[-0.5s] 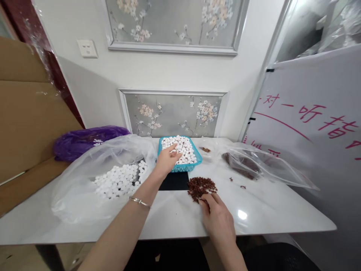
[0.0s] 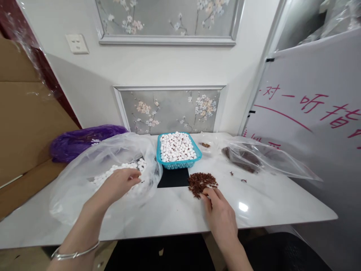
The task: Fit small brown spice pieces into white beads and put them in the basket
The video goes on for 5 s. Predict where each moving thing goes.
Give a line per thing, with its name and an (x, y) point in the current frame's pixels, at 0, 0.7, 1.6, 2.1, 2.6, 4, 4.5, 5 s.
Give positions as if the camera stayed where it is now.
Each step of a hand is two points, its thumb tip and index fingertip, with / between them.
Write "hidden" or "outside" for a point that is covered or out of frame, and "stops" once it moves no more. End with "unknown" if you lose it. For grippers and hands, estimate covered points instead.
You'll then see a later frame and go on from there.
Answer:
white bead: hidden (132, 179) (179, 201) (177, 200) (178, 202) (181, 210) (181, 209) (178, 211)
right hand: (206, 195)/(204, 195) (212, 196)/(208, 194) (210, 197)/(203, 194) (211, 194)/(207, 190) (210, 196)/(205, 192) (189, 210)/(185, 209) (188, 211)/(186, 207) (187, 218)/(184, 211)

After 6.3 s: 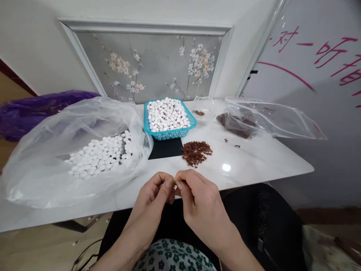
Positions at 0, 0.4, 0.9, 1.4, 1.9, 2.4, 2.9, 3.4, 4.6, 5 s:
white bead: (174, 185) (175, 187) (177, 173) (173, 169) (175, 170) (175, 171) (173, 173) (172, 175) (172, 174) (176, 178)
small brown spice piece: (174, 181) (174, 182) (190, 186) (225, 159) (241, 147) (236, 147) stops
small brown spice piece: hidden hidden hidden hidden hidden hidden (187, 171) (176, 175) (174, 177) (177, 181)
left hand: (172, 179)/(173, 191) (172, 181)/(174, 194) (176, 174)/(179, 170) (174, 169)/(176, 165) (175, 171)/(177, 166) (175, 171)/(177, 167) (173, 172)/(176, 168) (172, 173)/(174, 174) (172, 173)/(169, 166) (177, 177)/(170, 167)
right hand: (183, 183)/(175, 190) (181, 183)/(175, 189) (195, 184)/(192, 187) (228, 160)/(225, 163) (244, 151)/(237, 149) (213, 153)/(208, 153) (192, 167)/(190, 172) (181, 173)/(180, 181) (176, 177)/(166, 173) (180, 180)/(168, 178)

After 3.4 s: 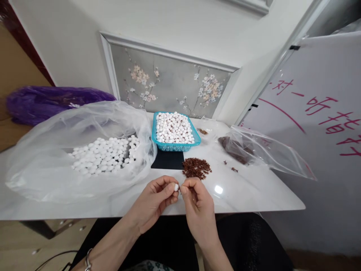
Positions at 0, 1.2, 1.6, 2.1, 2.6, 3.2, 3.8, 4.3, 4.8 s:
white bead: hidden hidden hidden hidden hidden hidden (136, 156) (172, 183) (173, 186)
small brown spice piece: hidden hidden hidden hidden hidden hidden (187, 183) (176, 186) (176, 188)
left hand: (176, 185)/(178, 186) (177, 185)/(173, 177) (181, 190)/(174, 179) (181, 191)/(175, 181) (183, 133)/(178, 128) (119, 152)/(123, 150) (137, 161)/(139, 157) (171, 180)/(172, 187) (172, 184)/(172, 189)
right hand: (185, 187)/(183, 194) (181, 190)/(171, 184) (183, 194)/(172, 189) (184, 193)/(172, 189) (206, 177)/(201, 170) (196, 184)/(193, 186) (189, 187)/(187, 186) (181, 187)/(180, 191) (178, 188)/(178, 195)

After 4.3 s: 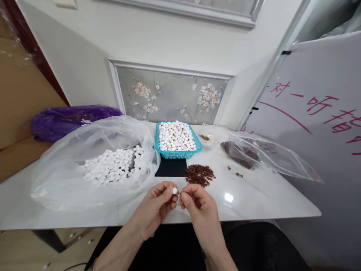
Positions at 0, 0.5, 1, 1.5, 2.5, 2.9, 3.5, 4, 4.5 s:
white bead: (175, 190) (177, 194) (176, 196) (175, 193) (179, 202) (179, 195) hidden hidden hidden
left hand: (174, 188)/(176, 194) (175, 192)/(176, 196) (176, 193)/(176, 197) (175, 191)/(176, 190) (182, 200)/(175, 190) (180, 193)/(177, 187) (167, 132)/(164, 129) (162, 123)/(162, 123) unknown
right hand: (183, 194)/(183, 198) (181, 195)/(181, 202) (180, 195)/(180, 202) (180, 194)/(175, 189) (183, 202)/(172, 202) (196, 191)/(190, 182) (204, 187)/(200, 190) (209, 187)/(207, 187) (210, 188)/(207, 185)

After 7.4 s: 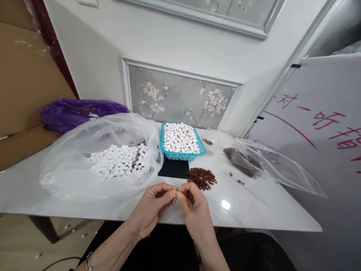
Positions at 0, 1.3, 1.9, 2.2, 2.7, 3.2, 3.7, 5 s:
white bead: (175, 193) (180, 201) (179, 200) (179, 201) (177, 194) (171, 194) (173, 196) (181, 138)
small brown spice piece: (178, 190) hidden (180, 203) (181, 205) (175, 196) hidden hidden hidden
left hand: (176, 192)/(176, 193) (181, 200)/(176, 191) (181, 198)/(177, 190) (182, 200)/(178, 193) (175, 191)/(179, 193) (171, 189)/(174, 192) (175, 190)/(178, 196) (186, 144)/(184, 137)
right hand: (179, 193)/(180, 197) (180, 203)/(173, 201) (181, 203)/(173, 195) (180, 204)/(174, 197) (189, 200)/(182, 188) (188, 200)/(180, 193) (188, 202)/(180, 196) (219, 190)/(216, 191)

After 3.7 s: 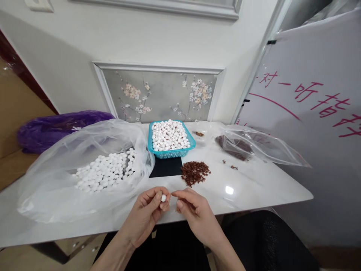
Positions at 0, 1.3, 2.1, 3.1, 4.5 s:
white bead: (163, 198) (165, 138) hidden hidden hidden
small brown spice piece: hidden (208, 177) (203, 178) (179, 191) (168, 193)
left hand: (164, 192)/(168, 198) (170, 143)/(168, 136) (116, 167)/(123, 166) (164, 192)/(168, 190) (166, 196)/(165, 195)
right hand: (180, 201)/(172, 197) (213, 182)/(210, 183) (206, 183)/(208, 182) (183, 190)/(181, 191) (172, 193)/(170, 201)

